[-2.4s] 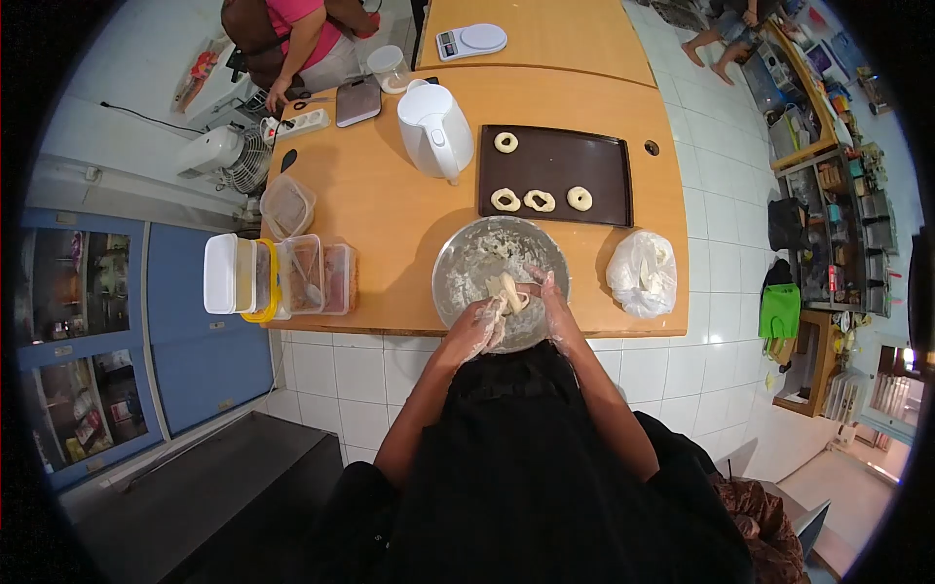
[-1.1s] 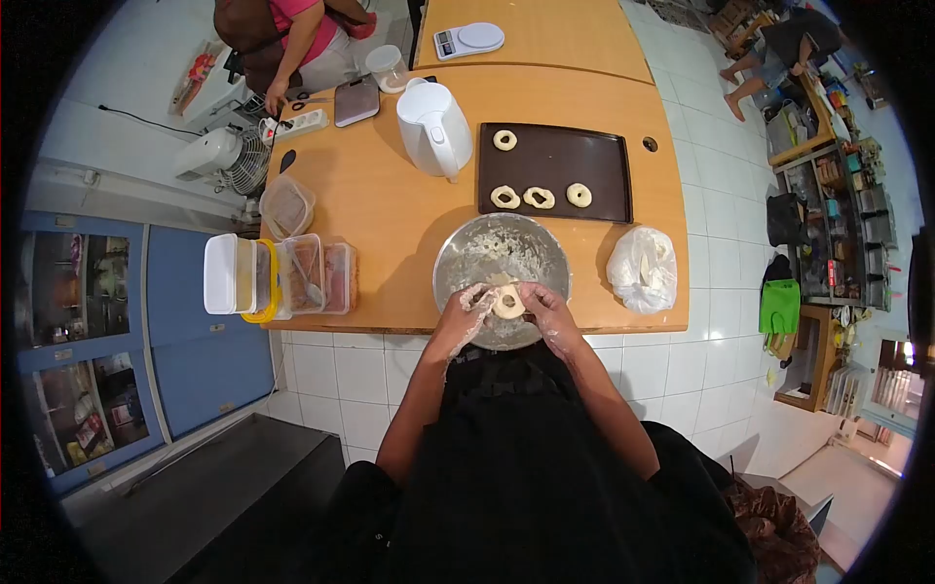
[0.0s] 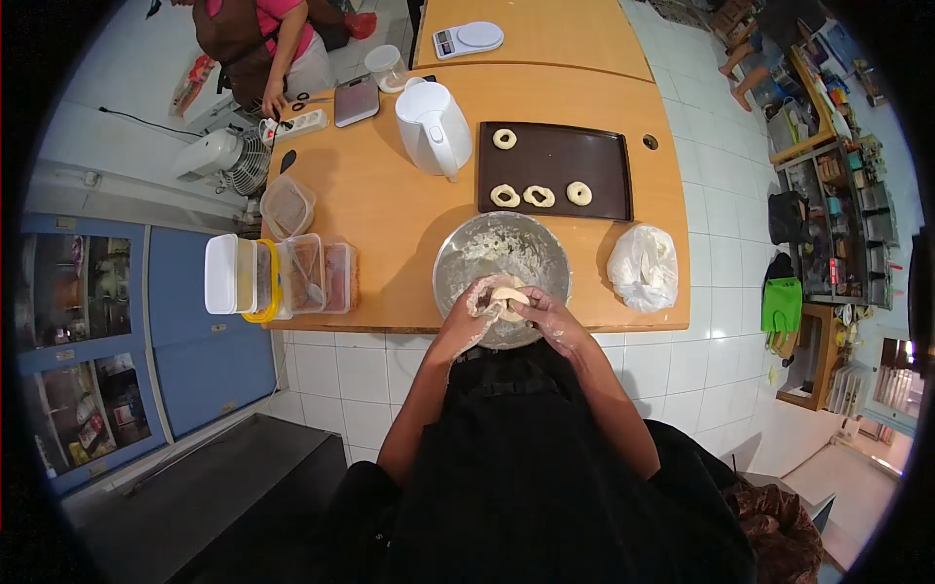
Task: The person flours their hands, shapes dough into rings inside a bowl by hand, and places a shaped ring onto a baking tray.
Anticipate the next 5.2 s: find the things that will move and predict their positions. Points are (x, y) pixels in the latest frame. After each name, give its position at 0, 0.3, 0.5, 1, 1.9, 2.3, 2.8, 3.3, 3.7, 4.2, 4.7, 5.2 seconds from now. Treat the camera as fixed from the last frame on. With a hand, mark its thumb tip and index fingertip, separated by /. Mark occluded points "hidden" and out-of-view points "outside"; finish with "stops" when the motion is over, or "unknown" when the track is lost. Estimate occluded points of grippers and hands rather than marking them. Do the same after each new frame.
smooth dough ring: (508, 301) (507, 301) (507, 301) (518, 291) (556, 171) stops
steel mixing bowl: (501, 280) (501, 280) (501, 280) (501, 280) (501, 280) (501, 280) (501, 280) (501, 280) (504, 281) (509, 280) (520, 266) (520, 268)
left hand: (503, 309)/(504, 279) (504, 312)/(504, 278) (503, 311)/(500, 275) (507, 293)/(512, 258) (552, 174)/(553, 156) (543, 170)/(542, 152) (533, 201)/(531, 186) (501, 302)/(500, 271) (504, 311)/(508, 281) (505, 298)/(505, 277) (523, 300)/(526, 273) (518, 299)/(519, 274)
right hand: (517, 304)/(511, 297) (517, 300)/(512, 299) (519, 296)/(514, 296) (534, 287)/(526, 286) (568, 165)/(571, 168) (560, 171)/(565, 167) (564, 202)/(566, 200) (524, 301)/(522, 277) (525, 287)/(521, 278) (535, 279)/(531, 278) (542, 288)/(535, 267) (536, 284)/(529, 275)

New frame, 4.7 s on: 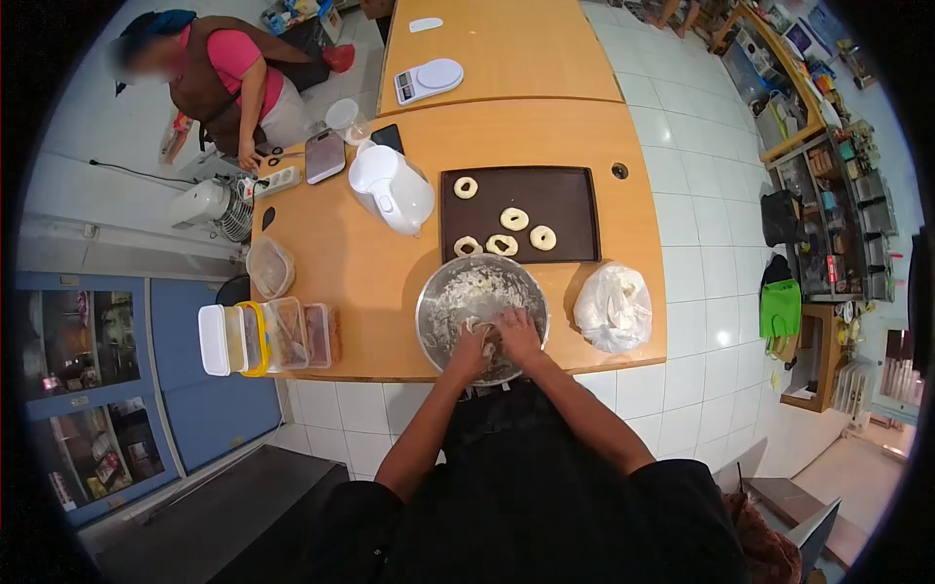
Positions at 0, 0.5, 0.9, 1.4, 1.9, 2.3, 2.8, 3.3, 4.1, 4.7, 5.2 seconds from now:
misshapen dough ring: (501, 245) (501, 245) (501, 245) (501, 245) (501, 245) (501, 245) (501, 245) (501, 245) (494, 245) (487, 243) (469, 246)
left hand: (488, 351)/(490, 325) (484, 350)/(484, 325) (480, 349)/(482, 337) (495, 349)/(482, 334) (481, 342)/(470, 324) (480, 348)/(472, 329) (488, 355)/(477, 353) (477, 346)/(470, 333) (483, 350)/(480, 332) stops
right hand: (506, 340)/(498, 320) (502, 332)/(496, 324) (500, 330)/(496, 327) (497, 330)/(495, 328) (501, 338)/(496, 332) (495, 349)/(484, 329) (492, 345)/(487, 341) (491, 348)/(486, 337) (501, 246)/(488, 232) (487, 241)/(484, 234) (470, 246)/(464, 238)

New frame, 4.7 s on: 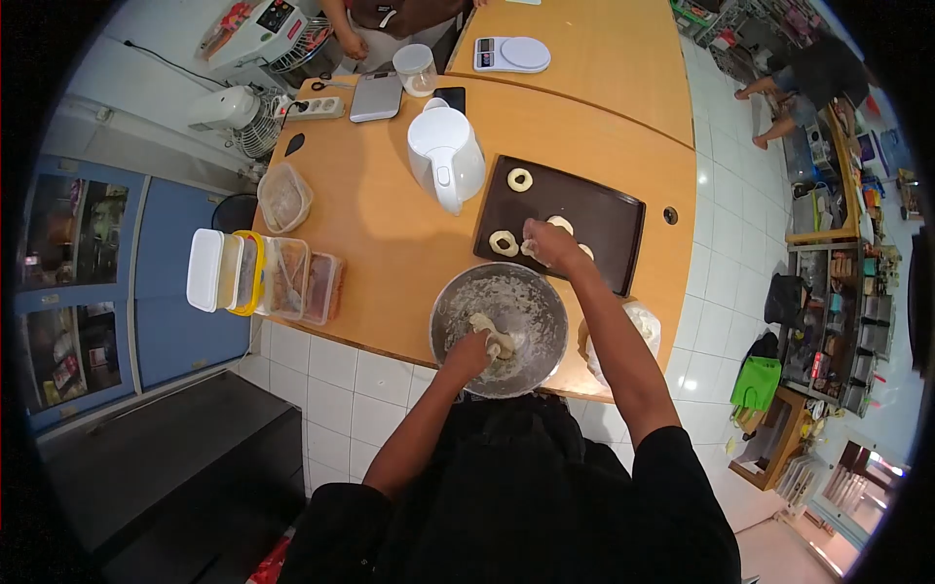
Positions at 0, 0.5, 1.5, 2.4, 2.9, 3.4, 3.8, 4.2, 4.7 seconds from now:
misshapen dough ring: (529, 247) (507, 242) (537, 237) hidden hidden hidden hidden hidden hidden
uneven dough ring: (503, 242) (500, 242) (522, 240) hidden hidden hidden hidden hidden hidden
right hand: (531, 246)/(530, 237) (509, 243)/(505, 233) (541, 236)/(532, 229) (514, 346)/(510, 330) (519, 342)/(515, 337) (520, 347)/(516, 337) (517, 340)/(514, 335) (521, 339)/(516, 335) (514, 353)/(512, 340)

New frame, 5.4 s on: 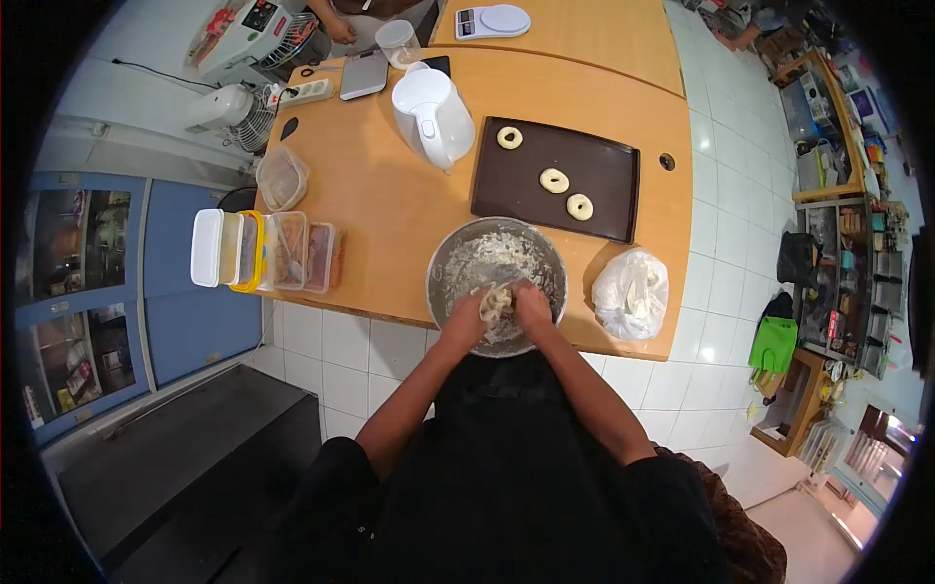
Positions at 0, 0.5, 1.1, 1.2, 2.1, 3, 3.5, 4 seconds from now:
left hand: (492, 316)/(497, 292) (488, 293)/(491, 285) (484, 310)/(496, 284) (486, 306)/(497, 287) (485, 294)/(492, 282) (485, 322)/(499, 281) (487, 301)/(495, 281) (489, 303)/(487, 267)

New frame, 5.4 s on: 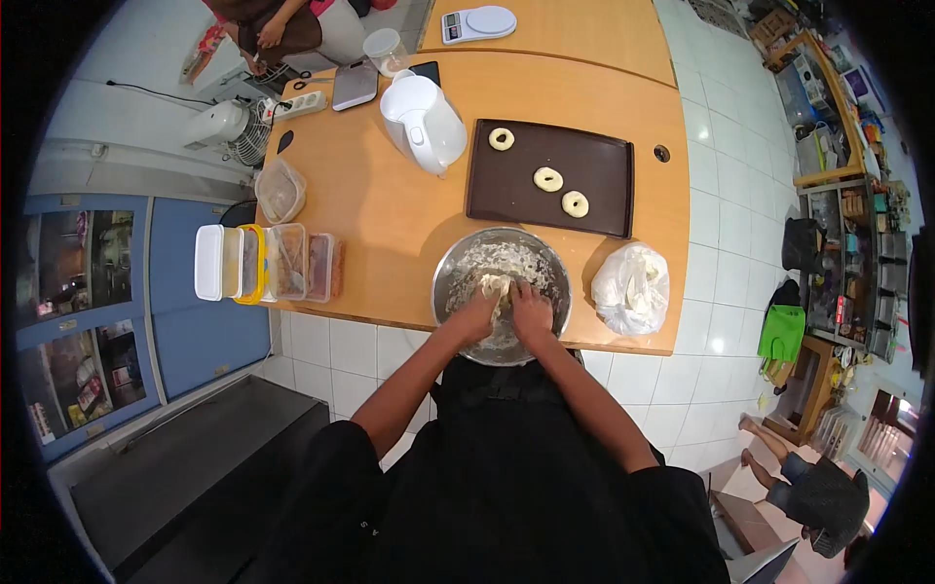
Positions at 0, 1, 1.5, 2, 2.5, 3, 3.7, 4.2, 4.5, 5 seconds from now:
left hand: (485, 319)/(499, 293) (488, 290)/(494, 282) (484, 314)/(494, 292) (485, 315)/(486, 289) (491, 305)/(493, 285) (493, 299)/(489, 278) (486, 315)/(484, 294) (484, 304)/(487, 281) (489, 311)/(492, 293) (481, 311)/(484, 288)
right hand: (516, 305)/(515, 284) (502, 318)/(510, 279) (506, 297)/(502, 290) (501, 309)/(500, 287) (501, 307)/(493, 285) (500, 306)/(494, 287) (500, 305)/(496, 282) (498, 306)/(492, 284) (507, 297)/(498, 288) (502, 295)/(497, 284)

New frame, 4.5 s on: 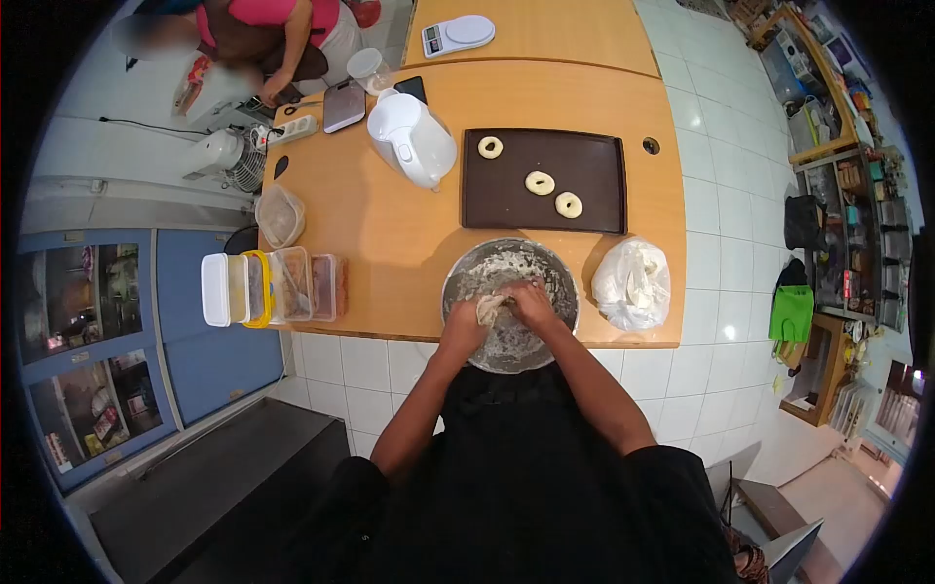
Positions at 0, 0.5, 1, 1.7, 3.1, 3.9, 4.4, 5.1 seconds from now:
small dough piece: hidden (479, 313) (482, 302) (503, 296) (525, 323) (490, 308) (506, 331) (529, 313)
left hand: (489, 318)/(491, 300) (481, 318)/(482, 296) (467, 297)/(479, 287) (498, 282)/(495, 255) (517, 309)/(504, 272) (435, 291)/(462, 259) (498, 322)/(496, 280) (536, 311)/(524, 269)
right hand: (508, 303)/(498, 295) (503, 301)/(497, 291) (496, 291)/(493, 272) (516, 268)/(494, 263) (534, 262)/(511, 252) (500, 287)/(492, 270) (512, 285)/(489, 281) (533, 283)/(511, 272)

